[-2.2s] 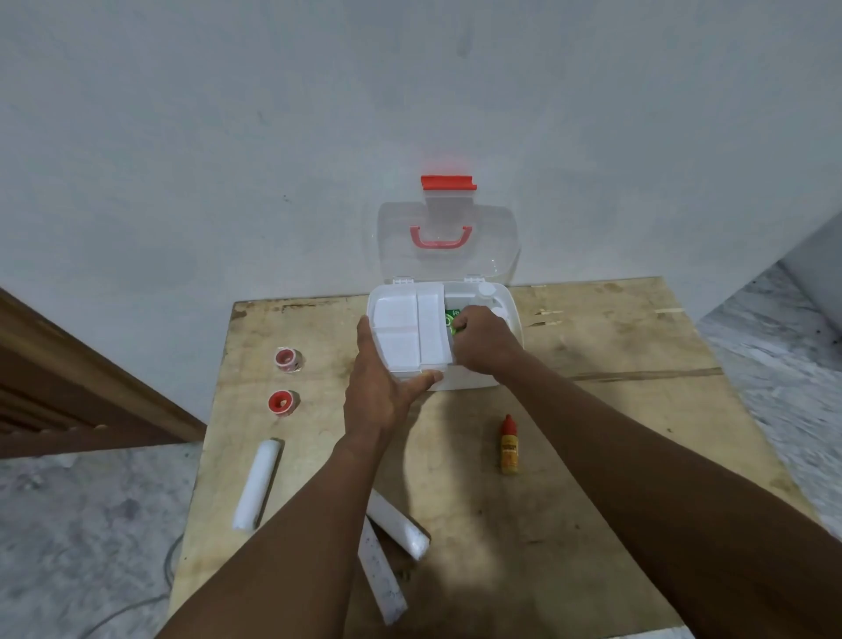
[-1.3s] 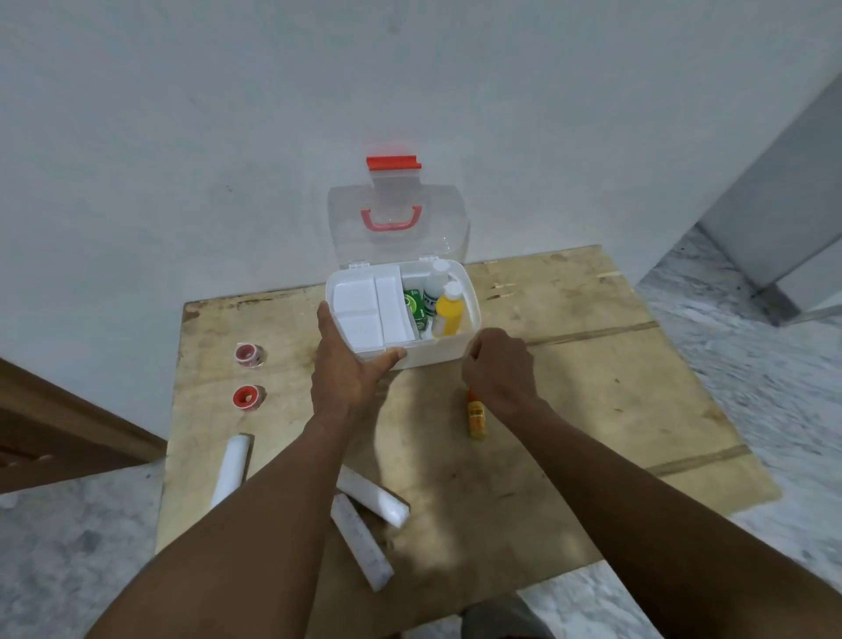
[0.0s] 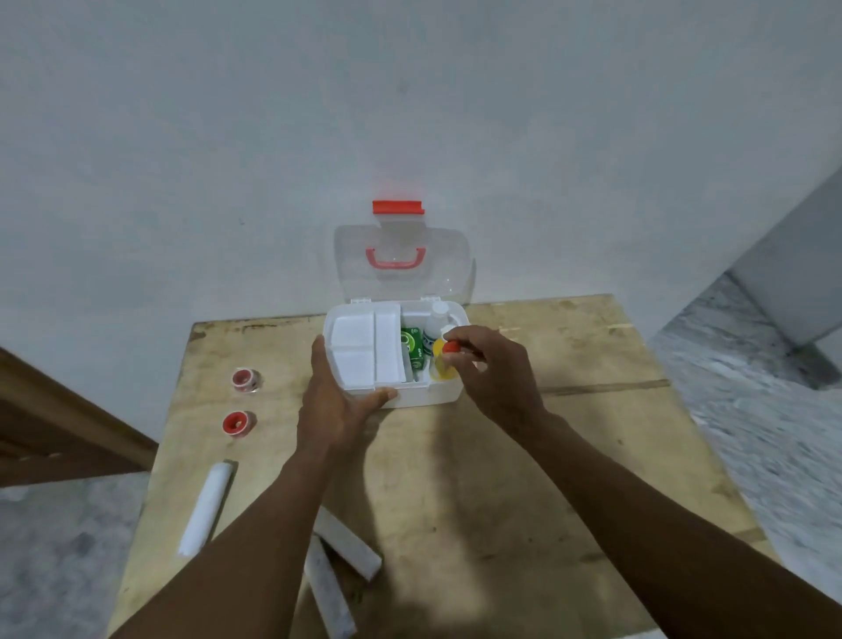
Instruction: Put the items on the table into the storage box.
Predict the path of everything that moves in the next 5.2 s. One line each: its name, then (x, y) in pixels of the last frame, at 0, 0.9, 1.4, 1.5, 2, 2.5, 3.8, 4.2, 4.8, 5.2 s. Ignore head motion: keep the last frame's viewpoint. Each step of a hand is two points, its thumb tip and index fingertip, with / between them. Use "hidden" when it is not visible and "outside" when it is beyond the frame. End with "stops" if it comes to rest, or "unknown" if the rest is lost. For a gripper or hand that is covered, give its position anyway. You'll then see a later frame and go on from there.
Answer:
small orange bottle with red cap: (449, 352) hidden hidden hidden (454, 370) stops
pair of white bandage rolls: (338, 564) (338, 564) (338, 564) (338, 564) (338, 564) (328, 548) (429, 339) (432, 341) (417, 354) (419, 351)
right hand: (451, 356)/(446, 340) (457, 362)/(467, 351) (452, 368)/(466, 360) (453, 364)/(468, 352) (368, 497)/(381, 482) (322, 571)/(341, 520) (414, 351)/(438, 327) (423, 359)/(429, 319) (426, 376)/(421, 332) (404, 359)/(415, 327)

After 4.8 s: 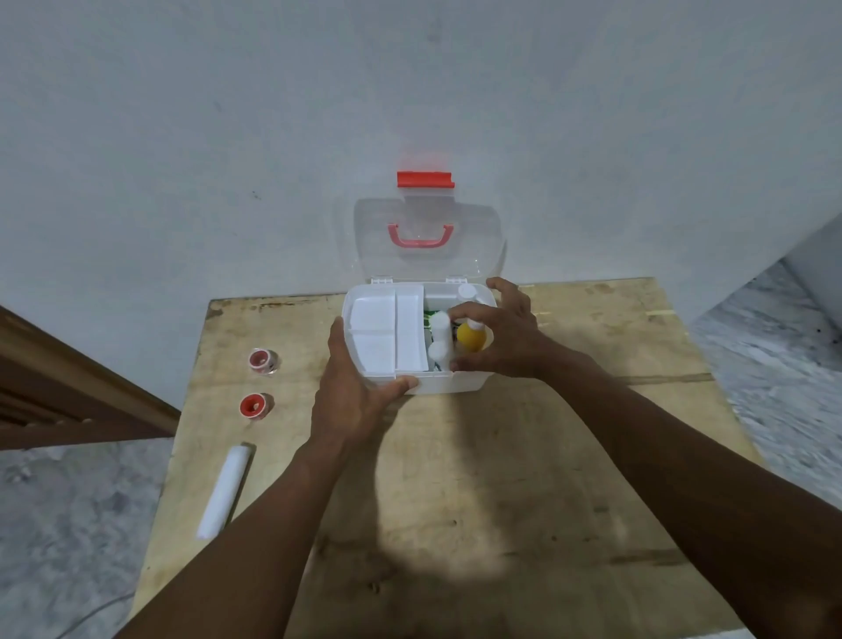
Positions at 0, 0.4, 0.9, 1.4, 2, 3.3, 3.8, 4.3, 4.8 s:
pair of white bandage rolls: (441, 341) (444, 340) (456, 348) (450, 343) stops
single white bandage roll: (224, 491) (224, 491) (224, 491) (224, 491) (224, 491) (224, 491) (224, 491) (228, 485) (249, 418)
left hand: (420, 377)/(361, 317) (420, 375)/(358, 313) (419, 377)/(358, 315) (420, 377)/(360, 315) (420, 379)/(357, 317) (421, 380)/(362, 321) (350, 399)/(293, 379) (236, 489)/(216, 473) (273, 413)/(232, 396)
right hand: (450, 365)/(446, 317) (427, 349)/(439, 313) (462, 339)/(460, 330) (473, 303)/(475, 293) (486, 242)/(499, 227) (442, 379)/(471, 295) (442, 380)/(469, 294) (445, 377)/(470, 290) (449, 381)/(480, 290)

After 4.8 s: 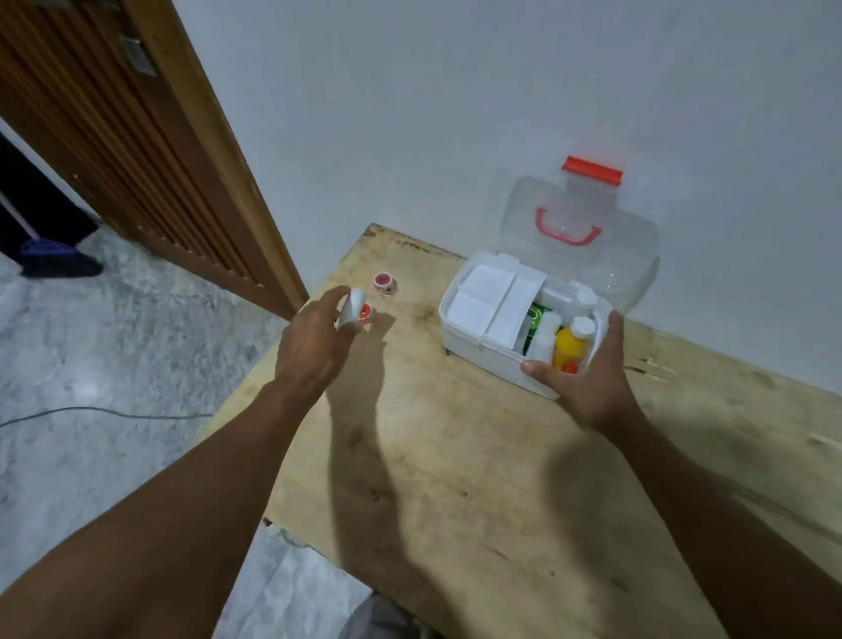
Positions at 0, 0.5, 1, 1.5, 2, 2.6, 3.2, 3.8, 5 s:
single white bandage roll: (350, 308) (510, 272) (509, 317) stops
smaller red and white tape roll: (383, 283) (383, 283) (383, 283) (383, 283) (383, 283) (383, 283) (390, 283) (481, 239) (497, 279)
left hand: (367, 317)/(348, 291) (519, 286)/(518, 249) (529, 308)/(519, 277) (420, 295)/(406, 270) (374, 309)/(344, 275) (393, 299)/(361, 263) (400, 293)/(387, 282) (492, 249)/(485, 218) (486, 284)/(495, 278)
right hand: (519, 366)/(597, 304) (521, 362)/(605, 304) (525, 364)/(611, 306) (516, 362)/(597, 304) (517, 364)/(588, 299) (512, 359)/(580, 298) (513, 355)/(575, 294) (515, 359)/(585, 299) (515, 360)/(591, 306)

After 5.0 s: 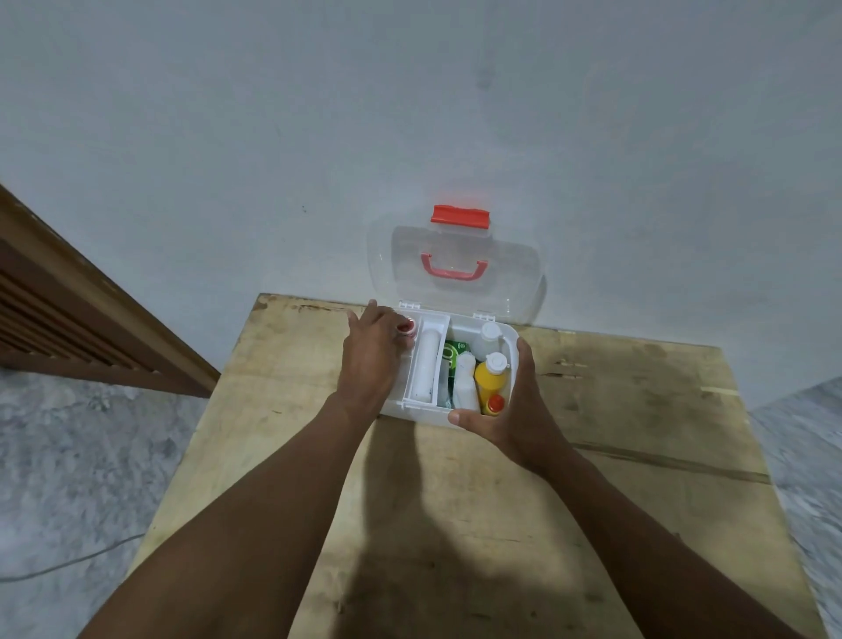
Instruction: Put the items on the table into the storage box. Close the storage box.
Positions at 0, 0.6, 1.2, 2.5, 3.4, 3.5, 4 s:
clear storage box lid with red handle and latch: (462, 271) (462, 271) (462, 271) (449, 281) (441, 296) (437, 310) (441, 363)
left hand: (397, 338)/(404, 329) (409, 354)/(405, 325) (417, 355)/(402, 313) (366, 235)/(376, 271) (358, 308)/(366, 284) (357, 329)/(362, 296) (369, 385)/(363, 333)
right hand: (445, 415)/(501, 335) (444, 416)/(498, 336) (445, 415)/(500, 337) (518, 329)/(554, 311) (460, 320)/(460, 314) (462, 342)/(461, 339) (457, 419)/(457, 416)

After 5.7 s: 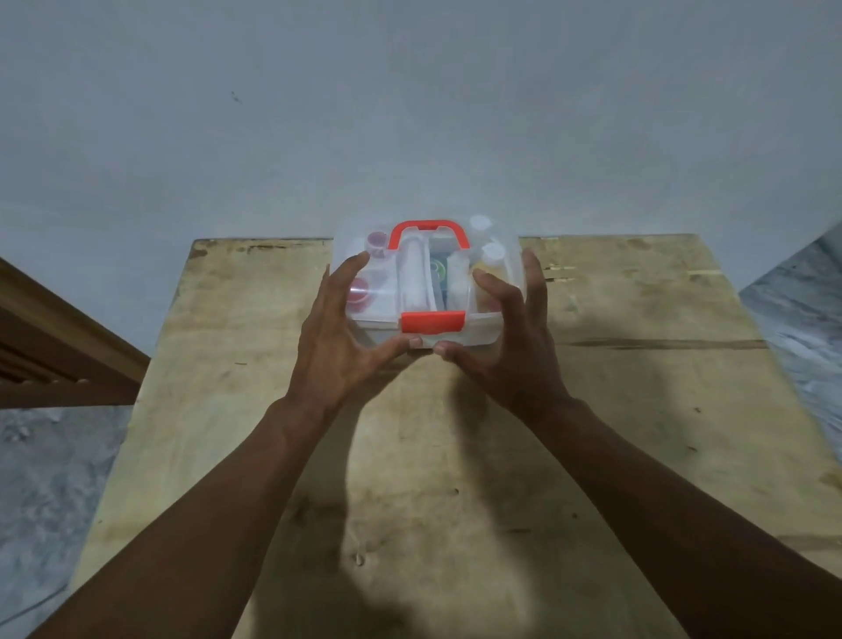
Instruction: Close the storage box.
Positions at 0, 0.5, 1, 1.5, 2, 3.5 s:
clear storage box lid with red handle and latch: (429, 267) (428, 271) (428, 271) (427, 269) (427, 266) (427, 218)
left hand: (424, 335)/(367, 255) (418, 330)/(360, 261) (415, 334)/(359, 261) (417, 328)/(360, 265) (411, 328)/(358, 262) (423, 262)/(365, 198)
right hand: (433, 341)/(478, 272) (438, 324)/(482, 272) (439, 337)/(482, 274) (434, 333)/(478, 275) (437, 325)/(481, 270) (444, 269)/(485, 194)

